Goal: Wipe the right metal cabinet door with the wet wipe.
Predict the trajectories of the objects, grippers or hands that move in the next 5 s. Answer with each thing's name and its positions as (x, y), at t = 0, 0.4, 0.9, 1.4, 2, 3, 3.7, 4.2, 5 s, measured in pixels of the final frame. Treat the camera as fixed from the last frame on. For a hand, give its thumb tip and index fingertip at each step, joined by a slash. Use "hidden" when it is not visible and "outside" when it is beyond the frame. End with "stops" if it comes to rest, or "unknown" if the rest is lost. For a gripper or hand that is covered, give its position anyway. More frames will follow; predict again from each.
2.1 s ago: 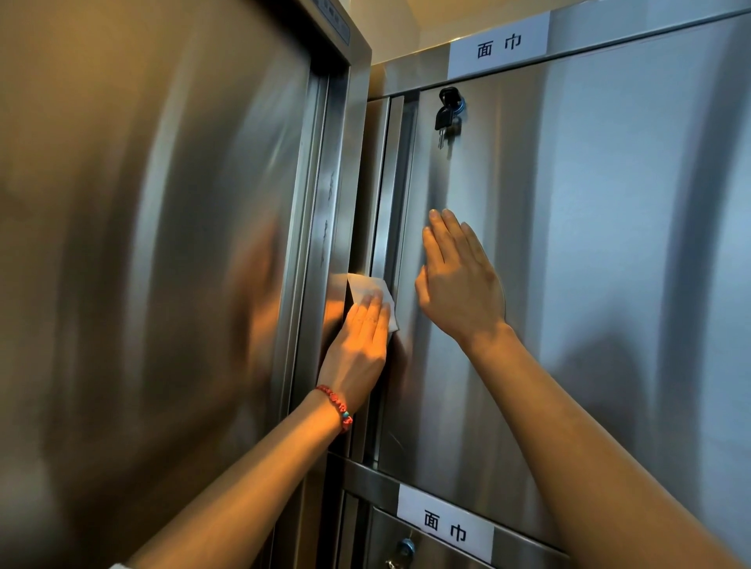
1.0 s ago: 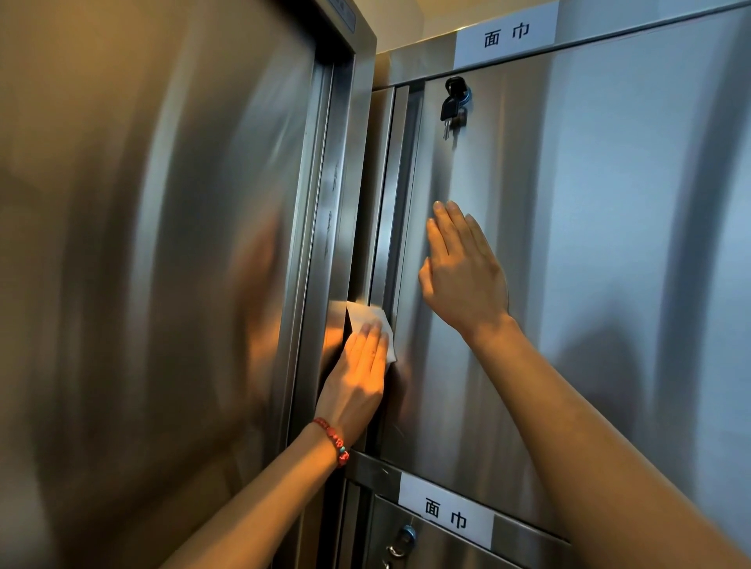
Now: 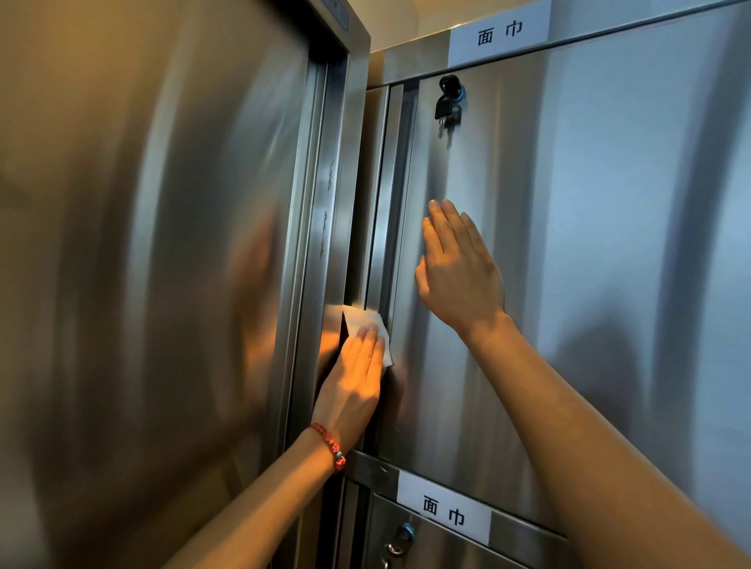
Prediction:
white wet wipe: (367, 327) (366, 328) (365, 337) (365, 343) (366, 336) (360, 390) (358, 401) (359, 409) (363, 370)
left hand: (367, 357)/(379, 337) (365, 363)/(377, 338) (361, 369)/(379, 347) (361, 379)/(374, 354) (359, 367)/(375, 347) (350, 446)/(365, 402) (347, 450)/(364, 413) (354, 436)/(365, 417) (358, 400)/(370, 381)

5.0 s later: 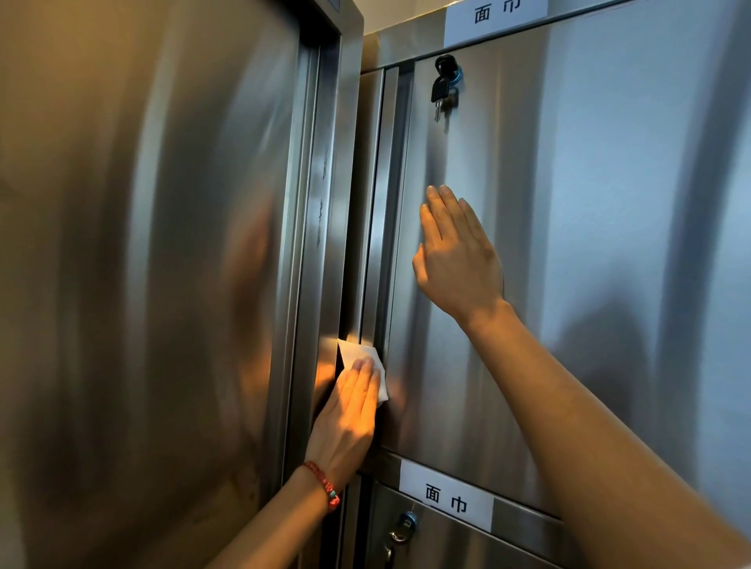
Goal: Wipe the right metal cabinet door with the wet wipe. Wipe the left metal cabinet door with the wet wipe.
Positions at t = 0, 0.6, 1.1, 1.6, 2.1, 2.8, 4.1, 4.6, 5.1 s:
white wet wipe: (363, 360) (366, 322) (370, 287) (372, 271) (371, 278) (339, 323) hidden hidden hidden
left hand: (358, 391)/(370, 371) (361, 348)/(374, 332) (368, 318)/(378, 296) (365, 322)/(377, 284) (364, 318)/(378, 288) (334, 368)/(351, 337) unknown
right hand: (419, 243)/(426, 200) (419, 244)/(425, 200) (420, 245)/(426, 202) (422, 247)/(428, 203) (412, 289)/(411, 253) (401, 371)/(397, 326) unknown

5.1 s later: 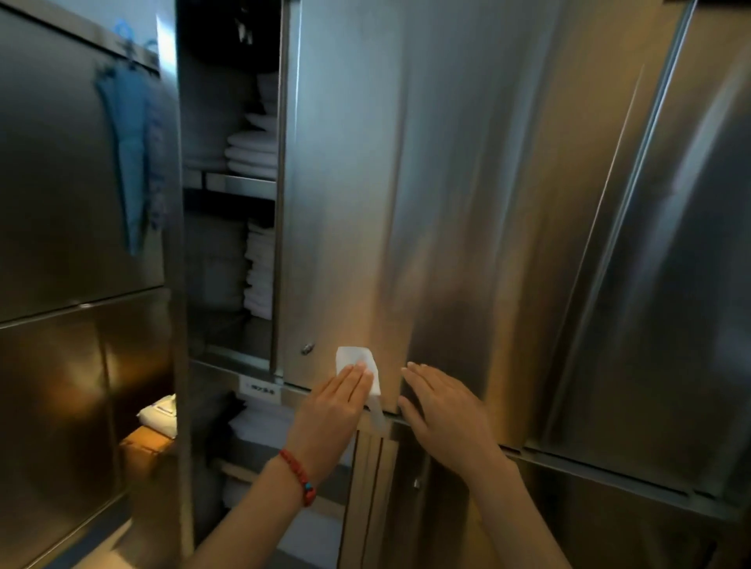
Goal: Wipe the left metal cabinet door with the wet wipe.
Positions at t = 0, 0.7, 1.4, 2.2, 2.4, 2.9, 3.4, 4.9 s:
white wet wipe: (358, 366) (112, 367) outside outside hidden hidden hidden hidden
left hand: (344, 441)/(363, 387) (104, 465)/(118, 394) outside outside unknown
right hand: (395, 393)/(395, 359) (153, 379)/(161, 339) outside outside unknown

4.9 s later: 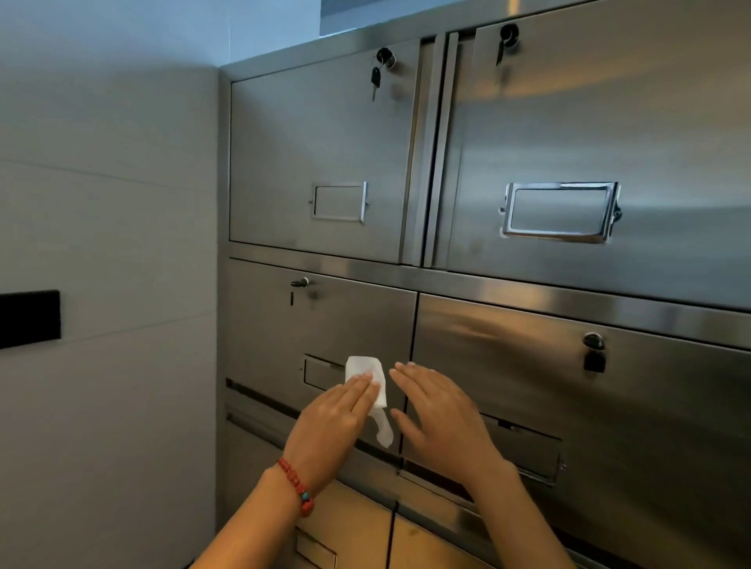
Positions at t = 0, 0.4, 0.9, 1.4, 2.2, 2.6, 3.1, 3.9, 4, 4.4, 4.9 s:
white wet wipe: (366, 377) (339, 350) (347, 349) (378, 324) (407, 241) (422, 209) (423, 215) (429, 207) (427, 209) (431, 198) (427, 189)
left hand: (352, 464)/(372, 401) (319, 424)/(341, 371) (333, 410)/(350, 364) (360, 356)/(369, 320) (379, 260)/(384, 243) (385, 244)/(390, 225) (389, 245)/(393, 225) (398, 220)/(396, 194) (399, 221)/(396, 195) (400, 222)/(397, 193) (402, 195)/(398, 167)
right hand: (387, 406)/(384, 359) (346, 387)/(344, 338) (350, 379)/(349, 342) (382, 332)/(382, 312) (412, 244)/(422, 226) (429, 217)/(432, 198) (425, 225)/(422, 205) (427, 219)/(421, 202) (424, 219)/(420, 204) (430, 212)/(421, 196) (421, 196)/(419, 185)

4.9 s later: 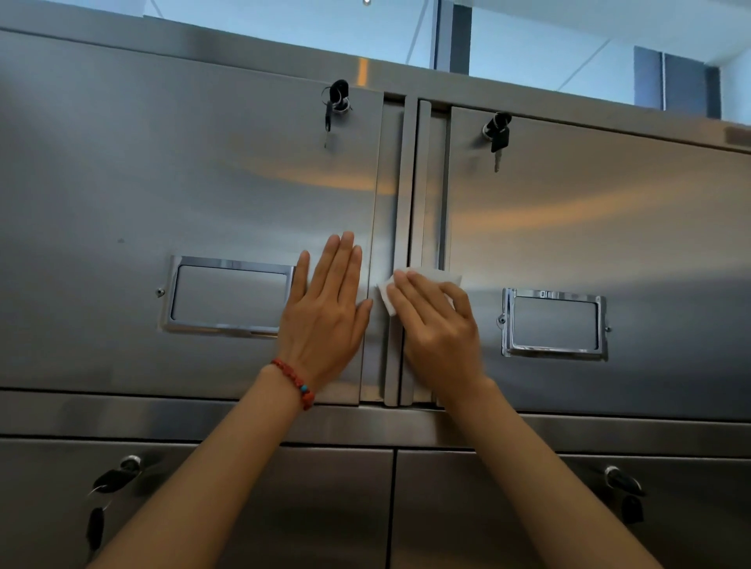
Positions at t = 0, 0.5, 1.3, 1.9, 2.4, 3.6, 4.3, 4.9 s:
white wet wipe: (411, 286) (410, 269) (412, 268) (411, 265) (414, 261) (416, 231) stops
right hand: (403, 296)/(396, 280) (405, 279)/(393, 265) (408, 288)/(396, 266) (409, 295)/(397, 267) (413, 289)/(398, 266) (416, 263)/(403, 235) (416, 256)/(403, 227) (415, 259)/(402, 229)

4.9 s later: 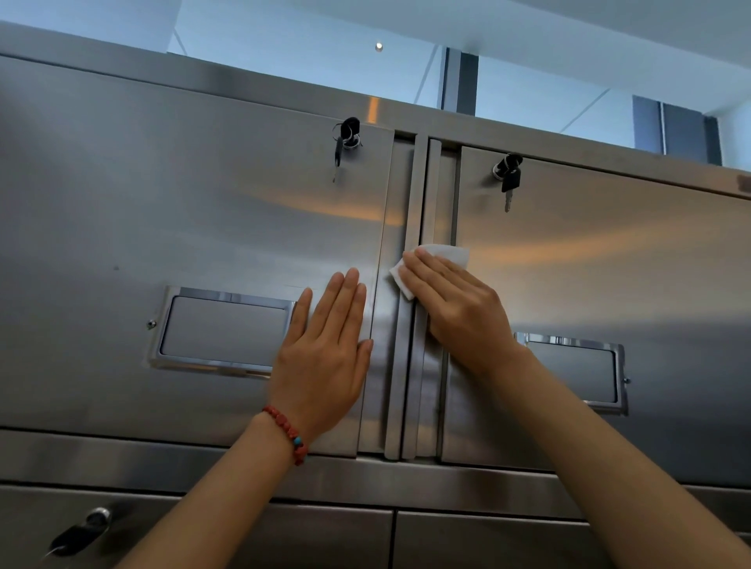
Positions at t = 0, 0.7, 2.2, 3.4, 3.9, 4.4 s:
white wet wipe: (424, 264) (423, 251) (425, 221) (427, 197) (427, 199) (431, 175)
right hand: (422, 297)/(409, 266) (420, 284)/(410, 253) (420, 252)/(413, 221) (422, 227)/(414, 197) (420, 229)/(414, 200) (426, 199)/(415, 170)

